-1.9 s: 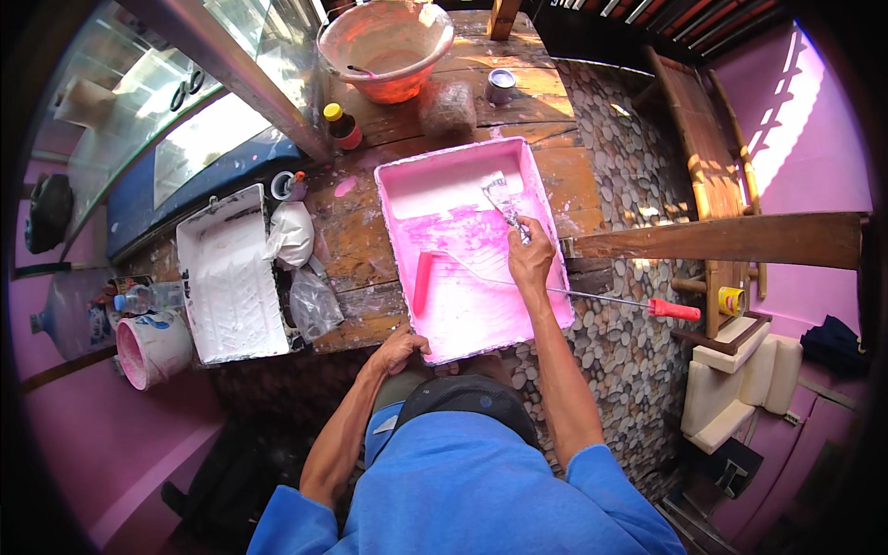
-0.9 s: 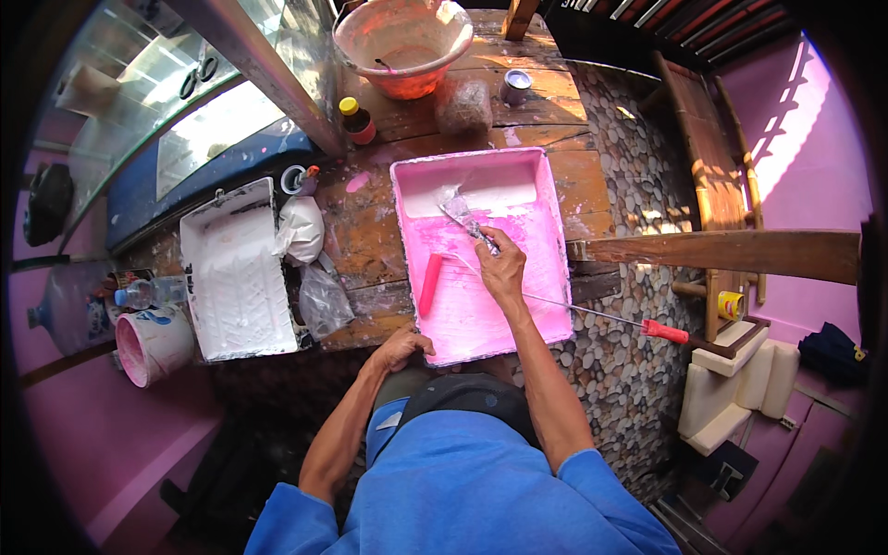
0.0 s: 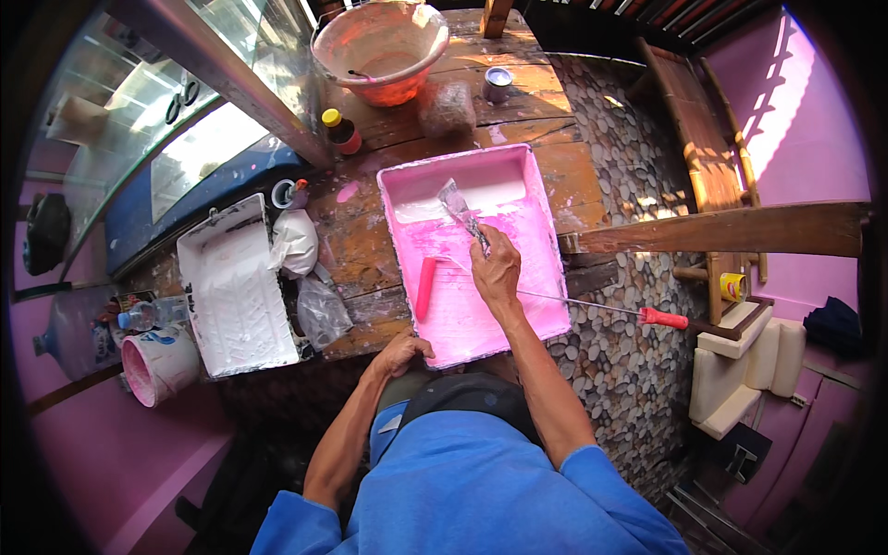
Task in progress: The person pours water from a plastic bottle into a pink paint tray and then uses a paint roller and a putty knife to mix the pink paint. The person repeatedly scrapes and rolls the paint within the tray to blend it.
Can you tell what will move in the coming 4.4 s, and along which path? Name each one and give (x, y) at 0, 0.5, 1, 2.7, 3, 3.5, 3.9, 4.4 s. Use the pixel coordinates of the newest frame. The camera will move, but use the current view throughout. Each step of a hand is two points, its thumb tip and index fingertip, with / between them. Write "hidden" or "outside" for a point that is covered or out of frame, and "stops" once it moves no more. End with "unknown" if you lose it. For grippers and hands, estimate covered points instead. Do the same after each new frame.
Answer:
metal putty knife: (463, 215) (501, 209) (522, 216) (462, 227) (442, 225) (510, 215) (511, 216) (519, 209)
right hand: (479, 242)/(483, 225) (512, 241)/(519, 229) (525, 240)/(532, 230) (462, 247)/(467, 235) (462, 244)/(466, 232) (512, 237)/(518, 228) (519, 240)/(524, 229) (526, 237)/(534, 225)

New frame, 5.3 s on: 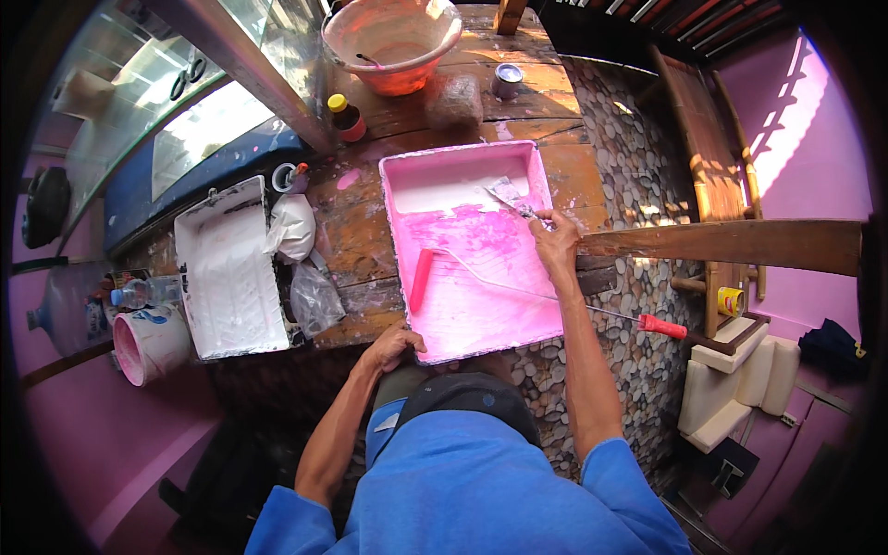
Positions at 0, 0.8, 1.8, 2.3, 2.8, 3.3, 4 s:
metal putty knife: (516, 204) (467, 213) (447, 220) (462, 217) (508, 214) (460, 214) (516, 216)
left hand: (425, 348)/(434, 327) (423, 348)/(429, 330) (424, 348)/(428, 331) (424, 349)/(428, 327) (421, 352)/(430, 334) (420, 350)/(424, 334) (415, 351)/(422, 341)
right hand: (531, 221)/(537, 216) (491, 237)/(497, 229) (455, 240)/(461, 232) (474, 236)/(478, 229) (517, 239)/(525, 233) (468, 238)/(472, 238) (516, 237)/(524, 235)

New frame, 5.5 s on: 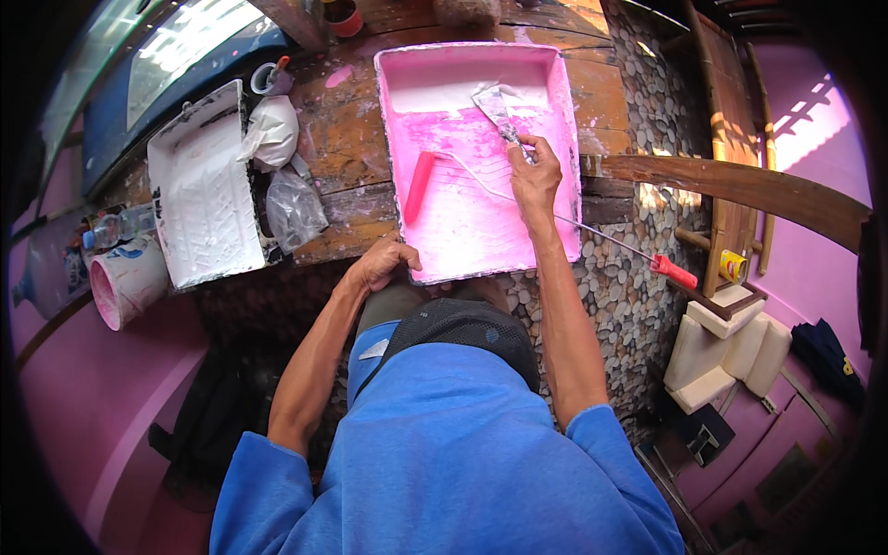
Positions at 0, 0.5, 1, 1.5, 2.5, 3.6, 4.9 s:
pink paint tray: (479, 162) (479, 162) (477, 162) (476, 162) (476, 161) (476, 159) (622, 314)
metal putty knife: (501, 118) (513, 119) (490, 115) (481, 117) (529, 129) (528, 132) (642, 261)
paint roller with red handle: (558, 216) (558, 216) (558, 216) (558, 216) (558, 216) (552, 215) (669, 336)
left hand: (417, 268)/(431, 250) (419, 267)/(431, 253) (418, 266)/(430, 252) (417, 270)/(432, 237) (417, 207)/(436, 211) (394, 178)/(409, 178) (583, 359)/(584, 346)
right hand: (514, 144)/(521, 140) (511, 143)/(517, 137) (504, 144)/(511, 136) (505, 148)/(511, 141) (539, 160)/(551, 155) (545, 178)/(560, 170) (665, 304)/(672, 294)

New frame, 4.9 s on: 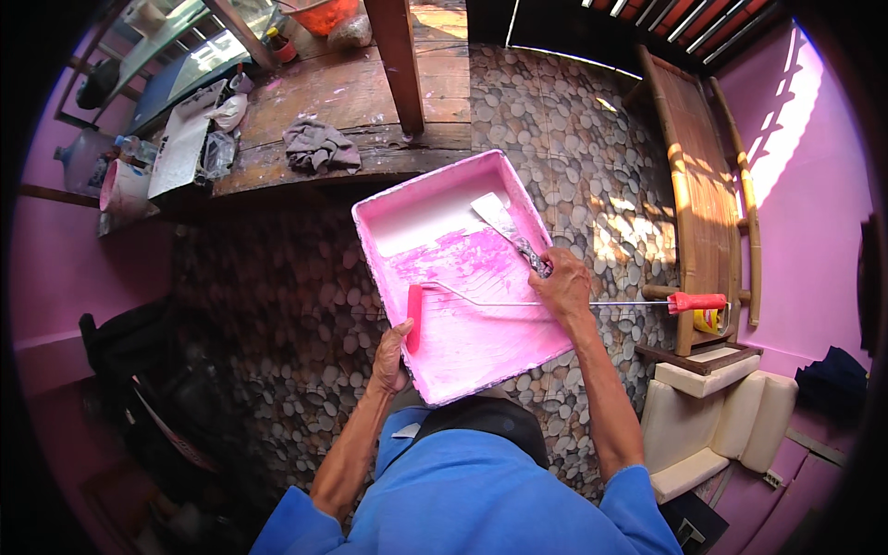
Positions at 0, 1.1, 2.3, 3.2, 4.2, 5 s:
pink paint tray: (462, 273) (506, 84) (422, 87) (423, 95) stops
metal putty knife: (511, 233) (527, 0) (414, 18) (396, 4) stops
paint roller with red handle: (534, 304) (565, 48) (463, 46) (471, 47) stops
small paint can: (396, 19) (396, 19) (396, 19) (385, 46) (408, 17) (408, 17)
left hand: (405, 322)/(420, 317) (507, 123)/(507, 127) (422, 118)/(429, 116) (423, 128)/(428, 127) (425, 126)/(430, 126) (428, 132)/(433, 132)
right hand: (535, 272)/(545, 260) (540, 59)/(537, 50) (445, 59)/(443, 54) (392, 56)/(382, 43) (399, 42)/(398, 43) (404, 41)/(406, 41)

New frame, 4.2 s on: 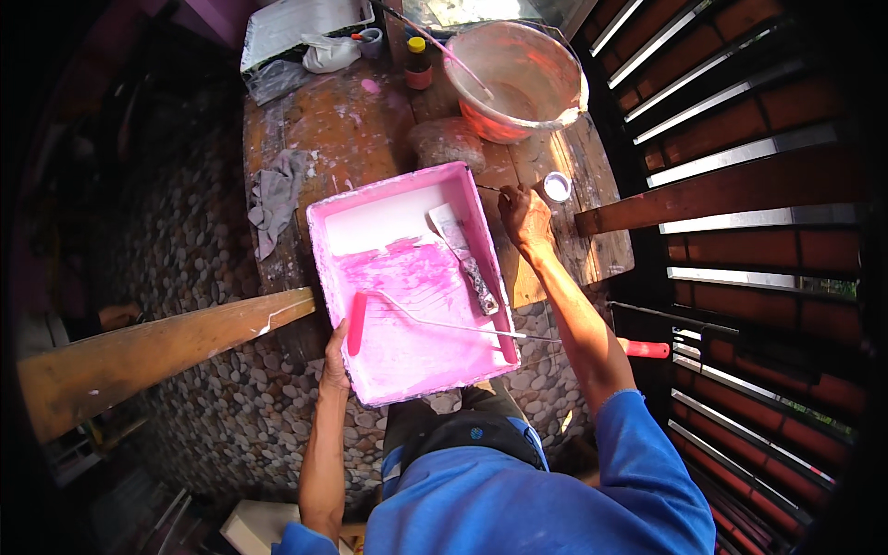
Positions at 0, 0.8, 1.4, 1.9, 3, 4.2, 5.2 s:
pink paint tray: (413, 282) (412, 283) (411, 281) (414, 257) (422, 250) (419, 252) (403, 247)
metal putty knife: (463, 258) (463, 258) (463, 258) (463, 258) (463, 258) (463, 258) (450, 218)
grey rag: (276, 198) (276, 198) (276, 198) (276, 198) (275, 232) hidden hidden
left hand: (344, 321)/(366, 312) (342, 325)/(364, 316) (346, 325)/(365, 317) (348, 297)/(367, 289) (274, 245)/(261, 232) (418, 348)/(434, 343) (356, 324)/(364, 318)
right hand: (504, 196)/(505, 193) (510, 201)/(514, 202) (523, 207)/(538, 214) (501, 215)/(493, 213) (500, 203)/(498, 222) (496, 201)/(493, 215) (464, 252)/(475, 245)

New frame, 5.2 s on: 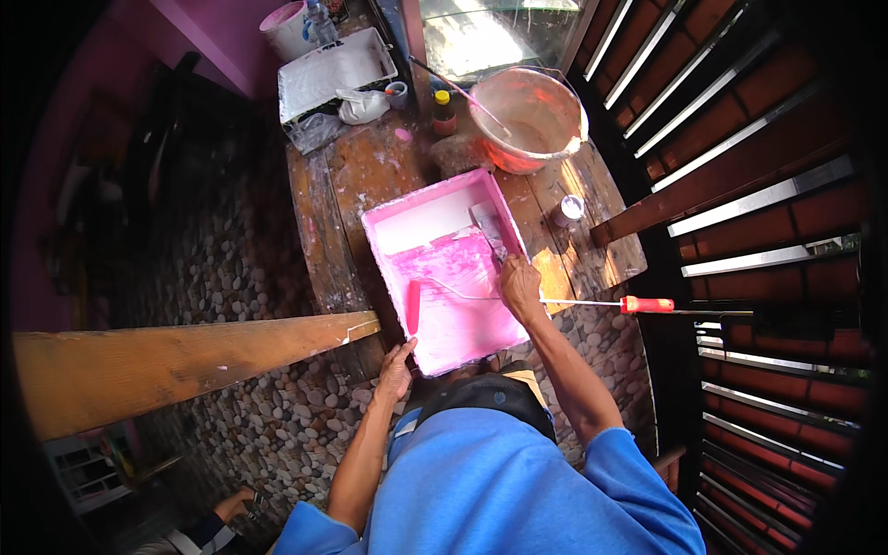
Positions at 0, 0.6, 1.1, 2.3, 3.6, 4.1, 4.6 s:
metal putty knife: (491, 236) (468, 238) (444, 241) (431, 248) (445, 246) (455, 235) (461, 232)
left hand: (411, 340)/(416, 336) (327, 354)/(327, 355) (324, 349)/(323, 355) stops
right hand: (499, 270)/(507, 263) (479, 266)/(486, 258) (464, 268)/(470, 260) (446, 268)/(449, 261) (475, 265)/(478, 257) (480, 254)/(483, 246) (487, 257)/(492, 247)

